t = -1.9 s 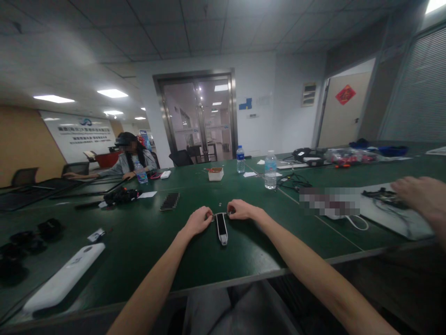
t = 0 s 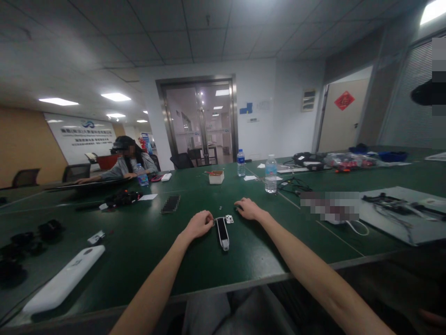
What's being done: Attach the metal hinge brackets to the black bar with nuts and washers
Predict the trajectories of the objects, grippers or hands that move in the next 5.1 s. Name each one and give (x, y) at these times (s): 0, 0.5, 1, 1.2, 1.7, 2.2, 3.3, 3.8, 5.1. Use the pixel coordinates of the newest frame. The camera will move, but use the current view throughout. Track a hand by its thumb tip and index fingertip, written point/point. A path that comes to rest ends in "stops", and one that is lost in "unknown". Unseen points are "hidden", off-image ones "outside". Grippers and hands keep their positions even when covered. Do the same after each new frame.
left hand: (212, 222)/(213, 222) (212, 222)/(213, 222) (212, 222)/(213, 222) (212, 222)/(213, 222) (213, 222)/(213, 222) (213, 222)/(214, 222) (214, 223)/(215, 222) (213, 223)/(213, 222) (213, 214)/(214, 213)
right hand: (239, 210)/(235, 206) (238, 210)/(236, 212) (233, 212)/(234, 213) (232, 213)/(234, 213) (234, 213)/(234, 213) (235, 213)/(234, 213) (235, 214)/(234, 214) (234, 210)/(233, 211) (221, 212)/(217, 212)

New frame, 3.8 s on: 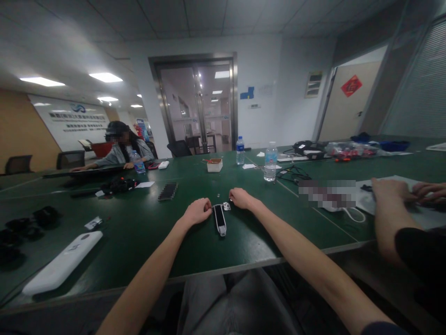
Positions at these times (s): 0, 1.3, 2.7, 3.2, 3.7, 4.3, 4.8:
right hand: (231, 197)/(230, 198) (218, 200)/(214, 200) (228, 204)/(222, 203) (227, 204)/(222, 202) (228, 205)/(225, 206) stops

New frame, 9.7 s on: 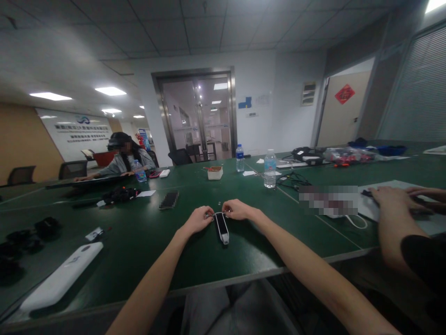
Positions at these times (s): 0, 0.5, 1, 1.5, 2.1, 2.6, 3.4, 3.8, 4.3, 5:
small metal nut: (220, 203) (220, 203) (220, 203) (220, 203) (220, 203) hidden hidden hidden (229, 207) (226, 210)
right hand: (227, 214)/(224, 214) (227, 215)/(224, 214) (229, 214)/(224, 213) (228, 215)/(226, 210) (228, 211)/(223, 207) (224, 205)/(217, 202) (234, 209)/(234, 208) (230, 206)/(231, 206) (233, 209)/(228, 210) (228, 215)/(227, 213)

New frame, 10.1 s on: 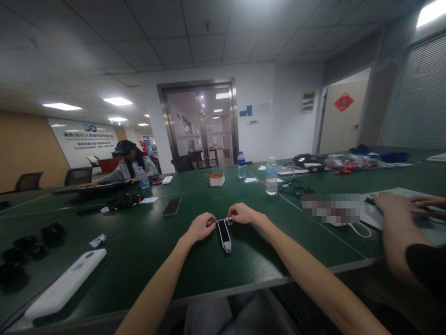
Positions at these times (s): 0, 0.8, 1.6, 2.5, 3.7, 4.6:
right hand: (233, 219)/(229, 220) (231, 221)/(228, 220) (230, 223)/(229, 220) (230, 222)/(229, 220) (235, 212)/(234, 213) (218, 213)/(217, 213)

